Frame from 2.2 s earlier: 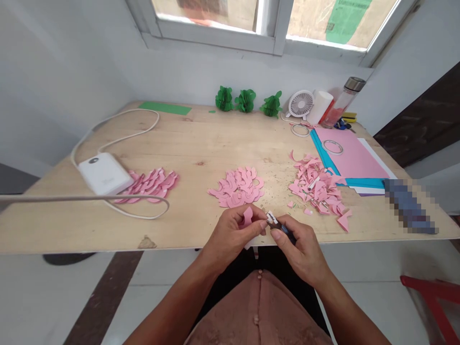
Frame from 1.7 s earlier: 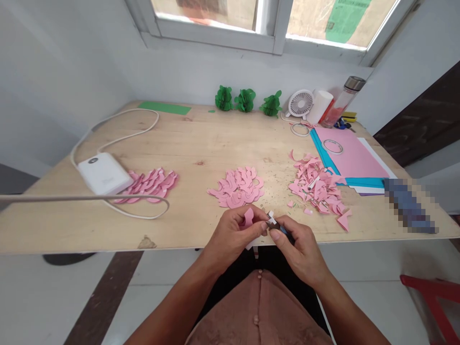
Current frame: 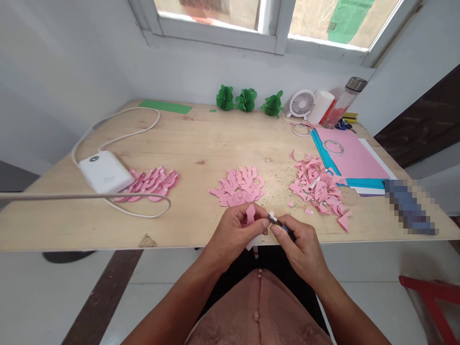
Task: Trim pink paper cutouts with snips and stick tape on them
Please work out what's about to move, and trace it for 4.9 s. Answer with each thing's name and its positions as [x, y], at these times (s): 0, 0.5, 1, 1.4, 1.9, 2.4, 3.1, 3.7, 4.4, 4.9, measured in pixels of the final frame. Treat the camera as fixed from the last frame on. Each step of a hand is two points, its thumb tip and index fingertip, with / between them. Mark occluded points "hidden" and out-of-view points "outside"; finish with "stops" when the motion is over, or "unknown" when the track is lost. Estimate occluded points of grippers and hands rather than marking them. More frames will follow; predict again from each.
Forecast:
pink paper cutout: [250, 215] [250, 215] [276, 204] [294, 196] [284, 202] [280, 212] [280, 215] [274, 213] [260, 215] [258, 217]
blue-handled thread snips: [282, 226] [285, 225] [314, 223] [324, 222] [320, 223] [302, 224] [300, 227] [298, 226] [302, 211] [300, 210]
thin roll of tape: [254, 239] [255, 238] [273, 206] [282, 190] [281, 196] stops
left hand: [273, 221]/[270, 225] [272, 222]/[270, 225] [283, 210]/[287, 208] [292, 203]/[300, 189] [292, 204]/[295, 202] [285, 213]/[293, 211] [284, 215]/[286, 220] [278, 215]/[280, 221] [282, 219]/[275, 223] [279, 220]/[272, 225]
right hand: [273, 227]/[265, 231] [276, 226]/[274, 232] [302, 221]/[302, 222] [312, 220]/[313, 219] [308, 222]/[309, 221] [292, 225]/[297, 224] [288, 226]/[293, 224] [289, 226]/[293, 224] [293, 210]/[299, 210] [293, 208]/[298, 204]

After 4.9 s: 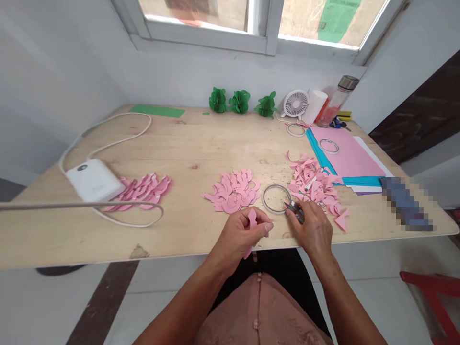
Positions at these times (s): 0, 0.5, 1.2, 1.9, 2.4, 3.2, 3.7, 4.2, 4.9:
pink paper cutout: [252, 222] [251, 224] [258, 233] [249, 226] [250, 225] [255, 224] [258, 225] [258, 229] [256, 230]
left hand: [273, 224]/[267, 230] [270, 225]/[268, 229] [267, 230]/[271, 235] [268, 229]/[266, 233] [271, 232]/[268, 226] [275, 233]/[270, 212] [277, 231]/[270, 205] [264, 226]/[256, 201] [260, 220]/[255, 200]
right hand: [289, 210]/[295, 206] [286, 220]/[281, 223] [274, 221]/[274, 231] [277, 219]/[278, 228] [280, 217]/[273, 221] [276, 226]/[263, 223] [270, 228]/[258, 223] [278, 220]/[265, 216] [274, 222]/[262, 218]

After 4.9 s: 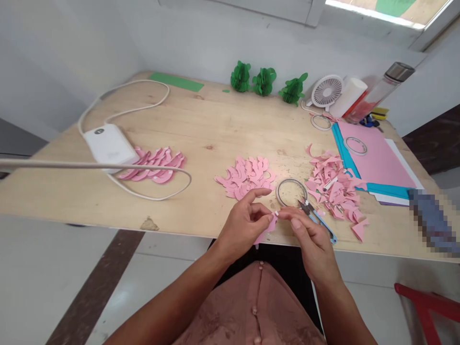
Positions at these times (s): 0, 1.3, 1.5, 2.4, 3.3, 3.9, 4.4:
pink paper cutout: [270, 225] [276, 227] [277, 229] [280, 229] [276, 228] stops
left hand: [276, 216]/[272, 193] [278, 220]/[273, 196] [280, 219]/[270, 196] [282, 221]/[273, 200] [275, 222]/[270, 202] stops
right hand: [292, 221]/[279, 215] [288, 223]/[282, 225] [288, 223]/[281, 222] [288, 225]/[284, 228] [283, 224]/[278, 227] stops

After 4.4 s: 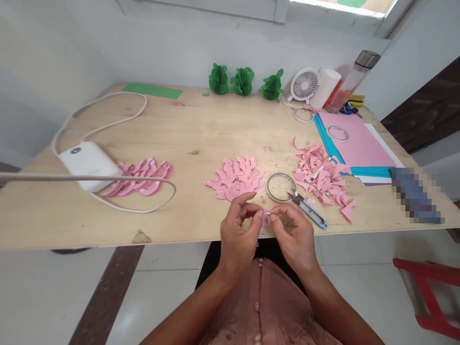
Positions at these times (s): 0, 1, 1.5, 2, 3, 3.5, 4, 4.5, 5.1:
pink paper cutout: [265, 219] [266, 219] [266, 218] [266, 219] [264, 230] [265, 233] [271, 222] [269, 246] [263, 235]
left hand: [263, 214]/[255, 197] [264, 215]/[258, 196] [264, 215]/[257, 197] [263, 216]/[256, 198] [266, 214]/[254, 200] [268, 215]/[258, 201] [273, 218]/[263, 198] [278, 228]/[274, 207] [271, 216]/[261, 194]
right hand: [273, 214]/[271, 219] [272, 214]/[270, 217] [272, 213]/[270, 216] [271, 215]/[269, 218] [278, 213]/[275, 216] [272, 215]/[271, 218] [278, 208]/[275, 216] [282, 206]/[276, 202] [283, 204]/[281, 205]

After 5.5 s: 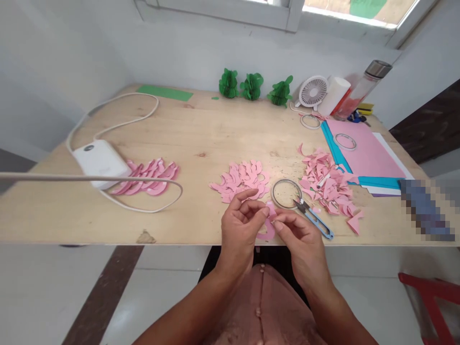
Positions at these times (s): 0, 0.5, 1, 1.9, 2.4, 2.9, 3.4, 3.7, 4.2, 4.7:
pink paper cutout: [270, 222] [277, 219] [274, 212] [273, 210] [274, 211] [274, 211] [270, 210] [270, 210] [272, 213] [275, 212]
left hand: [271, 208]/[257, 192] [278, 221]/[276, 221] [275, 215]/[275, 215] [280, 217]/[278, 218] [279, 218]/[278, 217] [278, 219]/[278, 220] [272, 218]/[274, 220] [274, 218]/[274, 219] [275, 219]/[275, 220] [279, 219]/[278, 221]
right hand: [276, 222]/[274, 223] [284, 214]/[283, 215] [283, 215]/[282, 213] [281, 216]/[280, 215] [281, 217]/[280, 217] [281, 219]/[277, 218] [280, 222]/[273, 217] [279, 224]/[272, 217] [282, 222]/[276, 215] [286, 216]/[276, 214]

